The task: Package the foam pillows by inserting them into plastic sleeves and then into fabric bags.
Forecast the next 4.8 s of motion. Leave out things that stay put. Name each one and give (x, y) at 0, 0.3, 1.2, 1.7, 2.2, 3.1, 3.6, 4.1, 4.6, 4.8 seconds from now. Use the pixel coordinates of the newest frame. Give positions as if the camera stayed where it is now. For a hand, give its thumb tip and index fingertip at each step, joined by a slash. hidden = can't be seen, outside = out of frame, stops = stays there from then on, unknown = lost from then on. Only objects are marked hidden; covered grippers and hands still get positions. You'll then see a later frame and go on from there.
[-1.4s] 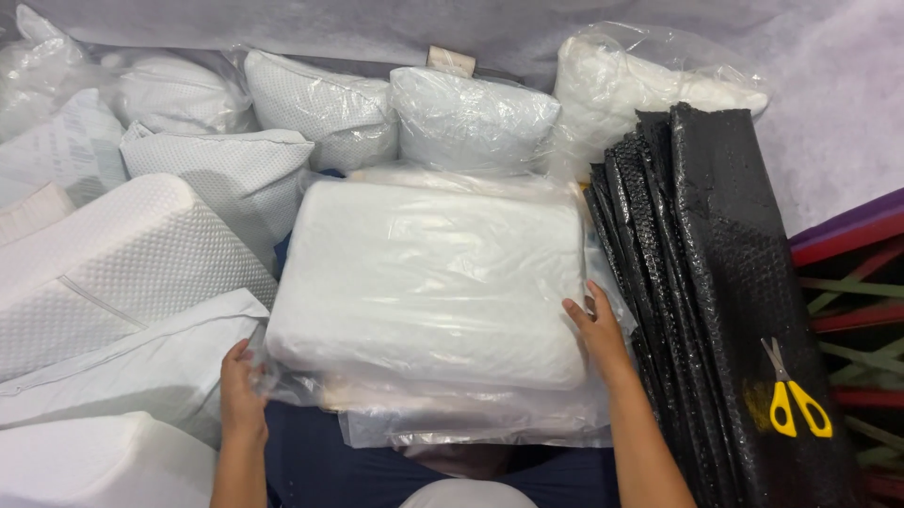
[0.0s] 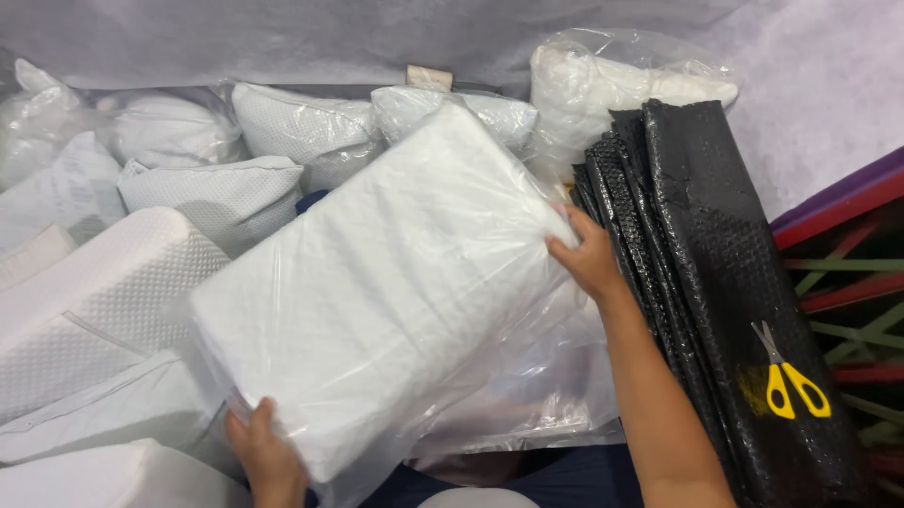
white foam pillow in clear plastic sleeve: (384, 289) (399, 298) (435, 312) (458, 313) (476, 311) stops
navy blue fabric bag: hidden (278, 305) (278, 305) (278, 305) (256, 321) (209, 302) (66, 250) (236, 266) (337, 272) (359, 273)
navy blue fabric bag: hidden hidden hidden hidden hidden hidden hidden (225, 290) (245, 299) (251, 293)
left hand: (266, 403)/(255, 392) (362, 431)/(359, 435) (373, 347)/(348, 339) (388, 388)/(362, 360) (292, 356)/(282, 341) (277, 332)/(284, 348) (270, 339)/(274, 373) (368, 377)/(366, 407) (369, 397)/(364, 355) (309, 395)/(323, 362)
right hand: (546, 238)/(554, 203) (526, 213)/(541, 185) (496, 306)/(512, 270) (494, 323)/(502, 295) (462, 333)/(457, 313) (393, 358)/(384, 348) (366, 362)/(372, 320) (393, 322)/(401, 301) (451, 322)/(463, 293) (458, 326)/(478, 293)

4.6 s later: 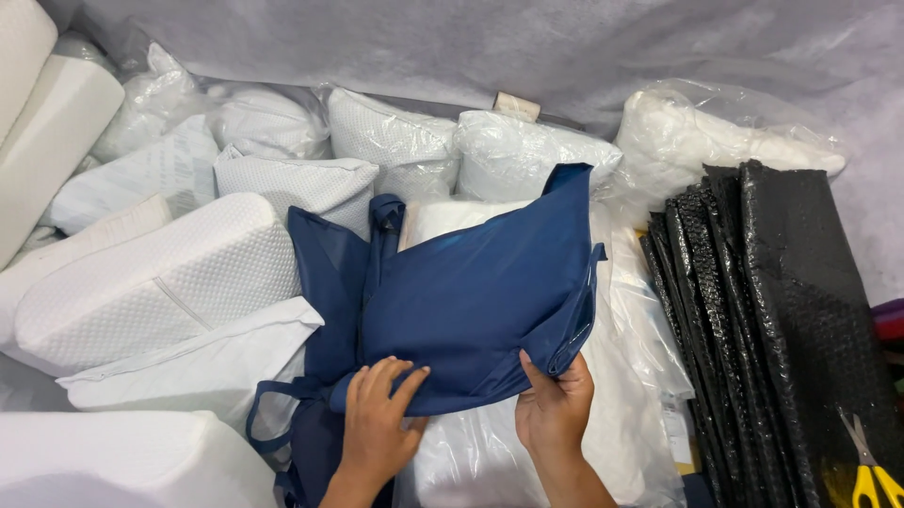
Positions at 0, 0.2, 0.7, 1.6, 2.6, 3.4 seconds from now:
navy blue fabric bag: (477, 303) (492, 306) (581, 299) hidden (589, 274) (530, 312)
left hand: (421, 413)/(425, 371) (363, 399)/(383, 370) (330, 394)/(345, 379) (337, 361)/(306, 342) (412, 313)/(421, 314) (408, 339)/(424, 321)
right hand: (524, 357)/(539, 329) (531, 363)/(554, 332) (648, 344)/(685, 315) unknown

